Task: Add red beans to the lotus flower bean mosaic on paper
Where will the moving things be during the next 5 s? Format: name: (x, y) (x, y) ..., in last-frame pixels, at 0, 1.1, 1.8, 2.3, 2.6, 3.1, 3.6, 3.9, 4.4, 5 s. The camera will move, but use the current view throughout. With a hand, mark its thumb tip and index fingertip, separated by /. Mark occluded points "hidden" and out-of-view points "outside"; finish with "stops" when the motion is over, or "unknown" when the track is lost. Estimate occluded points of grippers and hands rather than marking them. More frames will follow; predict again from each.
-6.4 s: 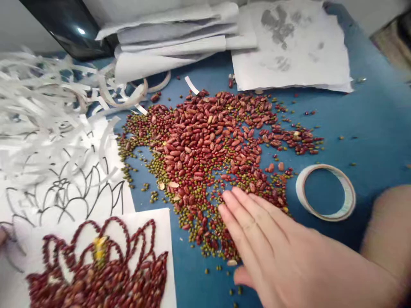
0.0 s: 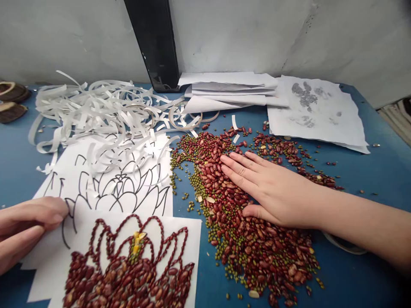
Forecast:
small red bean: hidden hidden (240, 161) (243, 158) (244, 160) (246, 170) (160, 290) (163, 272) (159, 279) (157, 281)
right hand: (237, 209)/(218, 169) (240, 231)/(224, 192) (247, 163)/(239, 164) (250, 156)/(242, 159) (246, 158)/(243, 161) (249, 170)/(245, 174) (168, 292)/(155, 293) (172, 277)/(160, 276) (167, 281)/(156, 282) (166, 292)/(152, 289)

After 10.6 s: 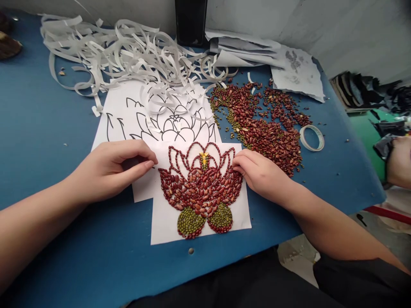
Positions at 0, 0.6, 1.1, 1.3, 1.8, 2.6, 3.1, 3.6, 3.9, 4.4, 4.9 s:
right hand: (236, 164)/(233, 170) (236, 165)/(232, 171) (235, 165)/(231, 170) (235, 165)/(231, 170) (234, 166)/(233, 172) (238, 176)/(233, 177) (237, 173)/(233, 175) (243, 167)/(236, 169) (258, 146)/(251, 147) (283, 129)/(273, 125) (287, 123)/(279, 117)

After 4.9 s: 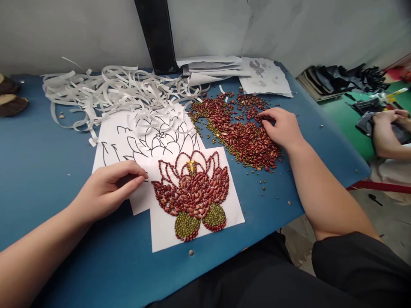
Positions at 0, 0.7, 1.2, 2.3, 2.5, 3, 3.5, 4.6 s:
small red bean: hidden hidden (258, 107) (169, 183) (165, 183) stops
right hand: (263, 122)/(255, 118) (272, 118)/(267, 113) (259, 109)/(255, 111) (170, 181)/(168, 187) (167, 182)/(166, 188) (168, 180)/(167, 186) (170, 180)/(167, 187) (165, 178)/(170, 183)

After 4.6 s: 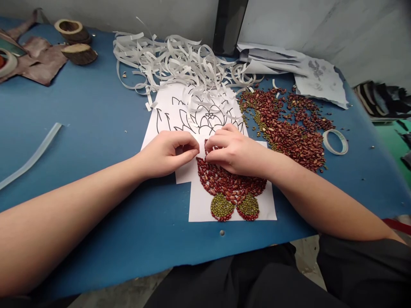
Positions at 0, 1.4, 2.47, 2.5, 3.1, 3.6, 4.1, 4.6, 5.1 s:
small red bean: (206, 160) (206, 161) (218, 160) stops
small red bean: hidden hidden hidden hidden hidden hidden (258, 130) (267, 129) (286, 122)
left hand: (196, 151)/(196, 156) (202, 168)/(209, 169) (203, 170)/(213, 168) (203, 170)/(214, 168) (194, 163)/(211, 159) (193, 162)/(210, 161) stops
right hand: (210, 156)/(210, 162) (210, 156)/(211, 163) (269, 144)/(259, 147) (268, 145)/(259, 147) (266, 136)/(264, 121) (269, 130)/(260, 128) (262, 132)/(254, 134) (270, 130)/(262, 131) (286, 121)/(282, 122)

